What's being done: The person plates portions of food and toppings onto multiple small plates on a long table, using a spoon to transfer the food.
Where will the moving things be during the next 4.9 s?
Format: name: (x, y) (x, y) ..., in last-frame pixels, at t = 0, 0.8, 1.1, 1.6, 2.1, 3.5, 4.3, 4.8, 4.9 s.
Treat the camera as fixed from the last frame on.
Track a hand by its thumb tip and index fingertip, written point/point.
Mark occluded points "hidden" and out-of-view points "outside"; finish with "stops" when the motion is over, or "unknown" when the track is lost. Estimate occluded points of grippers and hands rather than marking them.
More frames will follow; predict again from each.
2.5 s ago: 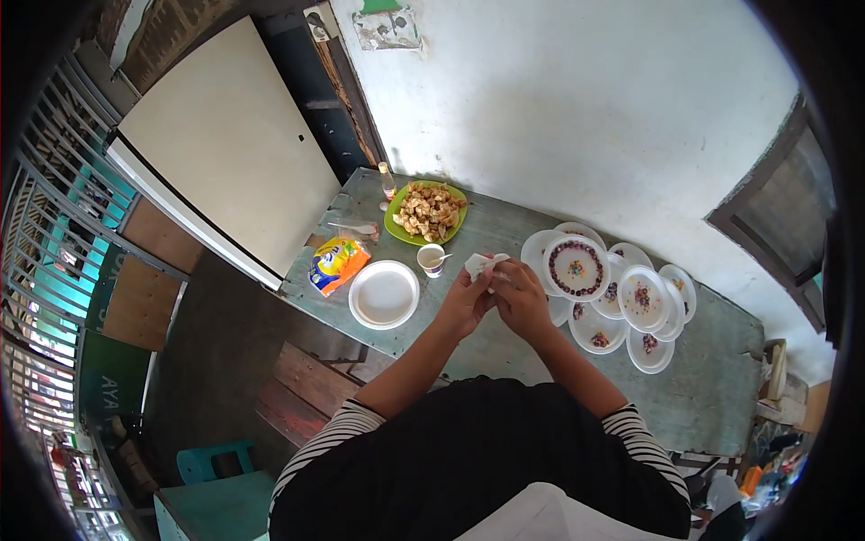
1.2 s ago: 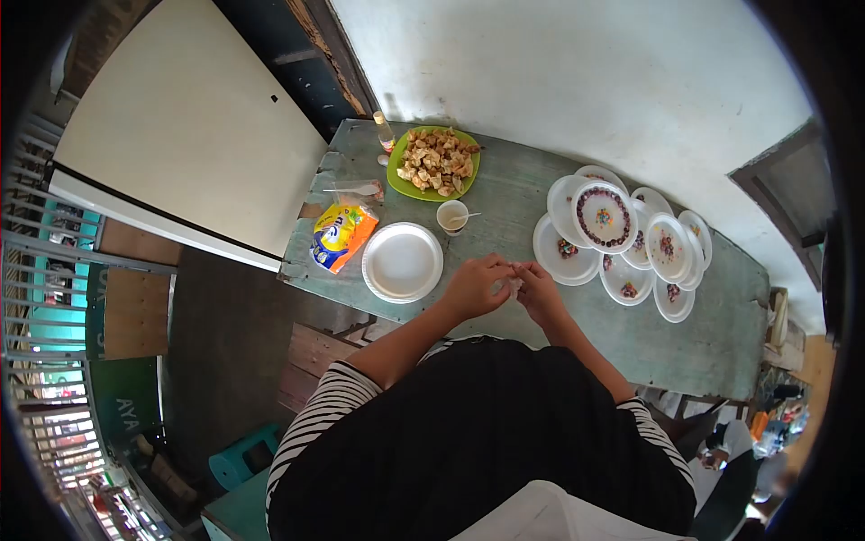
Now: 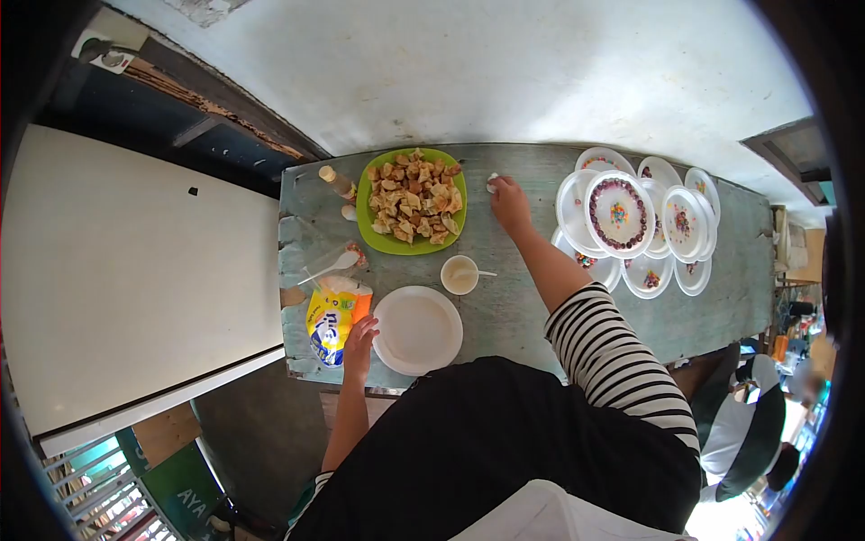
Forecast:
crumpled white tissue: (493, 183) (504, 325) (523, 321) (386, 264) stops
paper cup: (459, 275) (459, 275) (459, 275) (459, 275) (459, 275) (595, 340) (603, 333) (588, 333) (574, 327)
white plastic spoon: (478, 272) (478, 272) (478, 272) (478, 272) (478, 272) (601, 311) (617, 306) (601, 305) (598, 303)
left hand: (372, 330)/(371, 316) (383, 337)/(374, 313) (373, 343)/(365, 317) (382, 355)/(369, 328) (447, 327)/(413, 281) (604, 366)/(604, 339) (614, 363)/(613, 324) (603, 363)/(594, 325) (588, 354)/(578, 319)
right hand: (496, 197)/(488, 192) (509, 353)/(504, 349) (520, 349)/(520, 342) (410, 347)/(407, 336) (515, 354)/(512, 347) (637, 333)/(625, 331) (662, 312)/(648, 315) (646, 309)/(632, 311) (642, 310)/(629, 311)

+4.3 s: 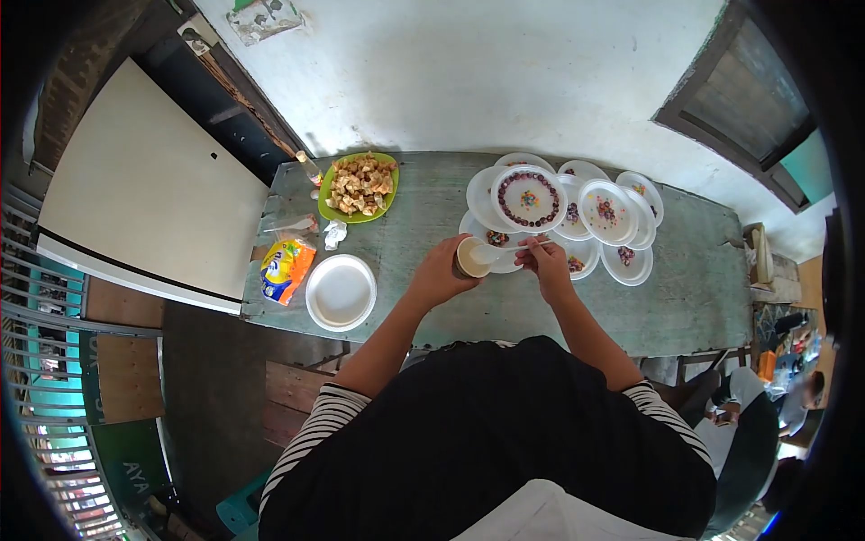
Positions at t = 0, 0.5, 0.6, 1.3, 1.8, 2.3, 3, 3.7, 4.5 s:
paper cup: (473, 257) (467, 267) (463, 273) (424, 279) stops
white plastic spoon: (501, 250) (494, 259) (494, 259) (523, 249) (518, 243) stops
left hand: (480, 279)/(470, 236) (477, 289)/(465, 251) (472, 293)/(461, 259) (436, 292)/(413, 269) (434, 299)/(421, 280) stops
right hand: (533, 236)/(521, 243) (527, 247)/(516, 253) (527, 252)/(516, 257) (553, 249)/(542, 251) (545, 239)/(536, 242) stops

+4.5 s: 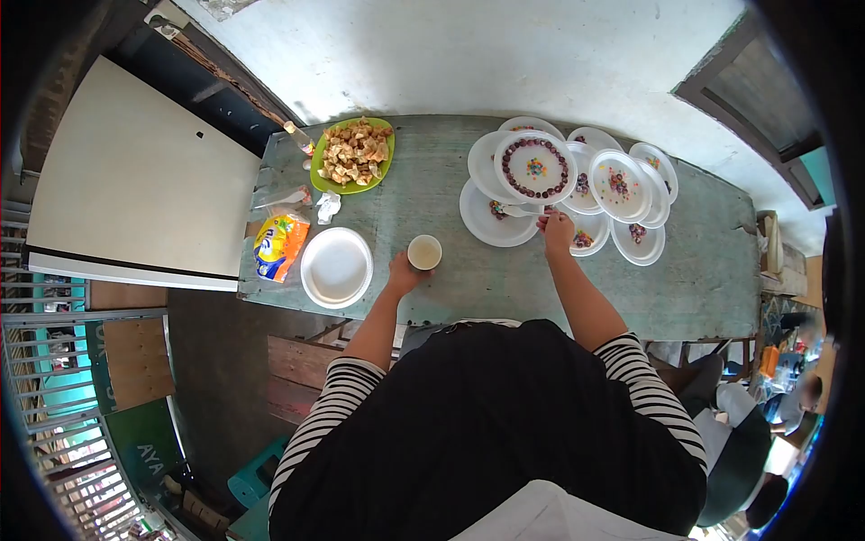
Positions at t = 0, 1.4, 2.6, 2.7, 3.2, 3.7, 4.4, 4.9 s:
paper cup: (424, 253) (422, 253) (422, 254) (422, 254) (423, 253) (423, 254) (476, 223) (481, 216)
white plastic spoon: (527, 212) (622, 206) (659, 182) (660, 183) (640, 168) (589, 143) (498, 217) (518, 205)
left hand: (432, 274)/(419, 253) (432, 272)/(417, 255) (431, 271)/(416, 256) (431, 272)/(416, 255) (434, 272)/(422, 255) (435, 269)/(413, 243) (482, 239)/(473, 200) (488, 238)/(476, 194)
right hand: (554, 209)/(544, 212) (645, 206)/(633, 204) (685, 185)/(674, 185) (687, 187)/(677, 187) (666, 168)/(654, 168) (611, 140)/(605, 140) (520, 211)/(512, 215) (556, 188)/(541, 197)

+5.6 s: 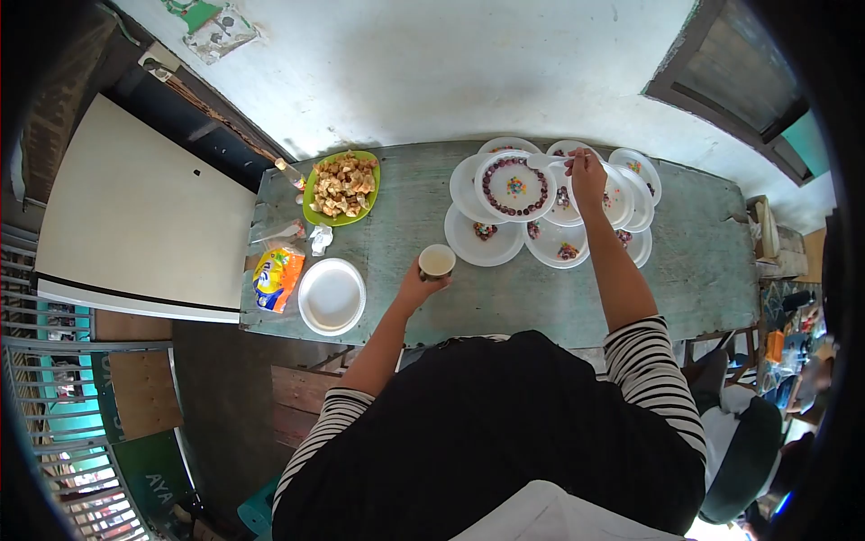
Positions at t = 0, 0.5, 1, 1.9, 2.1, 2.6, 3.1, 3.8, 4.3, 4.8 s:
paper cup: (437, 264) (414, 281) (414, 280) (425, 265) (439, 250) (443, 243) (441, 243) stops
white plastic spoon: (551, 160) (549, 153) (540, 154) (499, 195) (450, 243) (468, 226) (541, 169) (542, 157) (538, 157) (539, 165)
left hand: (449, 281)/(433, 254) (430, 294)/(411, 277) (428, 293)/(413, 277) (437, 283)/(416, 259) (451, 265)/(427, 232) (456, 258)/(428, 223) (456, 262)/(429, 232) stops
right hand: (580, 149)/(570, 154) (574, 138)/(567, 145) (560, 136)/(556, 143) (511, 188)/(501, 189) (469, 246)/(464, 240) (495, 211)/(487, 218) (556, 162)/(546, 166) (561, 150)/(558, 151) (551, 152)/(551, 152) (542, 166)/(541, 164)

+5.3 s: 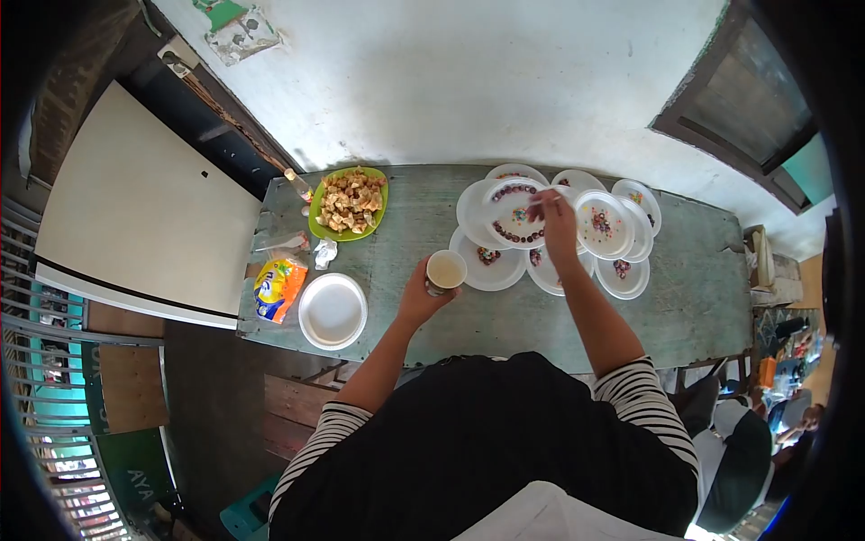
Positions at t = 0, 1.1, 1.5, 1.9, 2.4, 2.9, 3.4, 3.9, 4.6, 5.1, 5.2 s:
paper cup: (445, 272) (440, 265) (454, 275) (447, 277) (430, 277) (421, 272) (482, 300) (484, 327) (503, 310) (508, 300) (496, 302)
white plastic spoon: (519, 206) (470, 256) (481, 262) (481, 264) (465, 267) (457, 259) (600, 236) (685, 224) (663, 218) (621, 197) (616, 194)
left hand: (459, 291)/(439, 261) (454, 281)/(430, 245) (467, 297)/(451, 259) (461, 302)/(445, 262) (433, 302)/(425, 261) (423, 299)/(421, 260) (497, 317)/(481, 284) (506, 337)/(485, 319) (526, 318)/(507, 306) (532, 310)/(513, 292) (520, 313)/(500, 294)
right hand: (544, 195)/(533, 200) (502, 245)/(495, 252) (513, 239)/(505, 248) (516, 240)/(507, 251) (505, 241)/(494, 254) (498, 241)/(486, 250) (638, 232)/(625, 235) (702, 229)/(695, 228) (684, 214)/(674, 214) (648, 193)/(637, 197) (646, 189)/(636, 191)

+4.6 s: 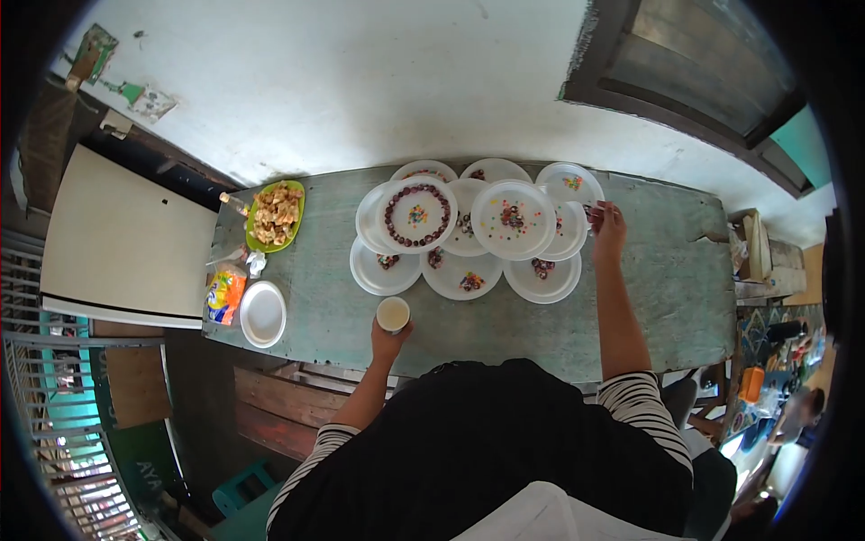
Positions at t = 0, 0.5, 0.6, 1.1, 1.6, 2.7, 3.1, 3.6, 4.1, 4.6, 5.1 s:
paper cup: (393, 315) (386, 308) (375, 309) (312, 303) (286, 282) (287, 264) stops
white plastic spoon: (585, 208) (504, 192) (497, 189) (442, 198) (394, 174) (291, 256) (284, 253) stops
stack of empty white plates: (264, 314) (264, 314) (264, 314) (264, 314) (264, 314) (264, 314) (264, 314) (273, 313) (253, 297) (262, 300) (263, 311)
white spoons in clear plastic wrapper: (230, 258) (230, 258) (230, 258) (230, 258) (230, 258) (230, 258) (230, 258) (230, 258) (230, 258) (230, 258) (214, 247)
left hand: (412, 324)/(393, 312) (403, 320)/(387, 301) (391, 322)/(375, 303) (320, 318)/(313, 301) (288, 295)/(286, 282) (295, 275)/(277, 253) (271, 284)/(251, 266) (263, 339)/(252, 338) (220, 310)/(221, 297) (203, 280)/(208, 278) (203, 253)/(204, 250)
right hand: (612, 203)/(600, 203) (533, 184)/(524, 189) (529, 180)/(520, 183) (464, 190)/(460, 194) (397, 182)/(402, 176) (370, 325)/(371, 313) (375, 326)/(376, 315) (373, 322)/(373, 317) (289, 312)/(296, 310) (265, 307)/(271, 302) (284, 317)/(293, 307)

